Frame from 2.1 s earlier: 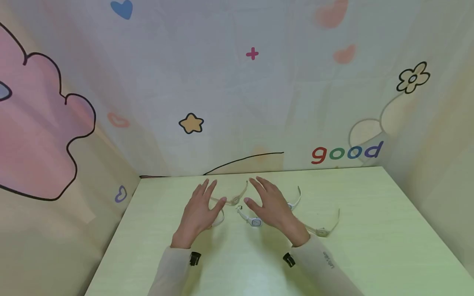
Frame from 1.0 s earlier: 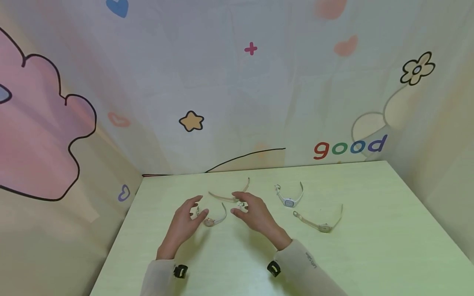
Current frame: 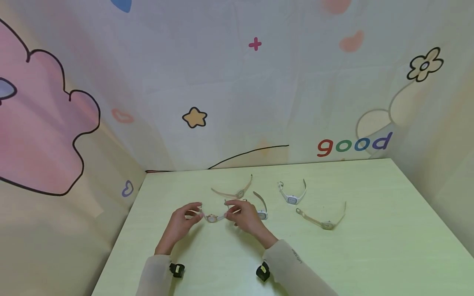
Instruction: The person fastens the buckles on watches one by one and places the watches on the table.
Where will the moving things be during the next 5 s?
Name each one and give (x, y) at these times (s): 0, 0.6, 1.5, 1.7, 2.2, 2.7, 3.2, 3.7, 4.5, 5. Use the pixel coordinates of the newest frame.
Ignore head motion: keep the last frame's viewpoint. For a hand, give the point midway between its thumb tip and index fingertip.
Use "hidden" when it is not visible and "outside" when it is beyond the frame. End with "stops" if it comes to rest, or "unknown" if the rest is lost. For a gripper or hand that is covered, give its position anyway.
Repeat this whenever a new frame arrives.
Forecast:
white strap watch with round rose-gold face: (213, 219) (212, 218) (211, 218) (211, 219) (211, 219) (212, 218) (211, 215) (212, 210) (217, 204) (223, 200)
left hand: (208, 205) (210, 207) (208, 209) (207, 210) (207, 211) (206, 212) (204, 209) (207, 204) (207, 194) (213, 190)
right hand: (229, 205) (225, 210) (229, 210) (229, 211) (229, 211) (229, 211) (229, 207) (230, 201) (237, 193) (243, 185)

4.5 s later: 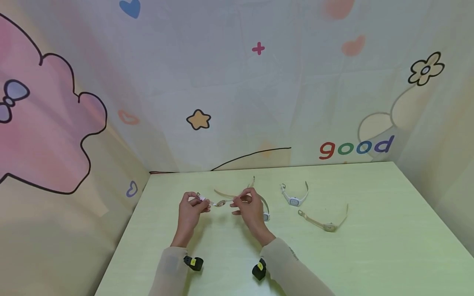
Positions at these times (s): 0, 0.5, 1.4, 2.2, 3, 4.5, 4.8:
white strap watch with round rose-gold face: (220, 203) (225, 200) (239, 196) (259, 196) (262, 199) (262, 202) (261, 203)
left hand: (210, 195) (216, 191) (226, 185) (245, 181) (252, 178) (264, 183) (265, 185)
right hand: (240, 194) (245, 186) (256, 181) (275, 179) (278, 181) (273, 188) (272, 188)

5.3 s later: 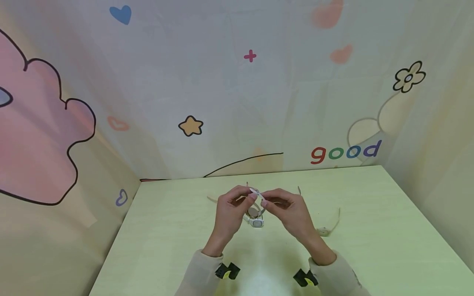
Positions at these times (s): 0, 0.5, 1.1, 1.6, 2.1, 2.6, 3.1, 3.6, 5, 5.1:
white strap watch with round rose-gold face: (254, 210) (255, 210) (253, 207) (254, 207) (256, 207) (256, 206) (255, 208) (256, 210) (262, 205) (263, 204)
left hand: (258, 191) (259, 192) (255, 188) (257, 189) (260, 192) (259, 190) (260, 192) (261, 192) (266, 197) (266, 198)

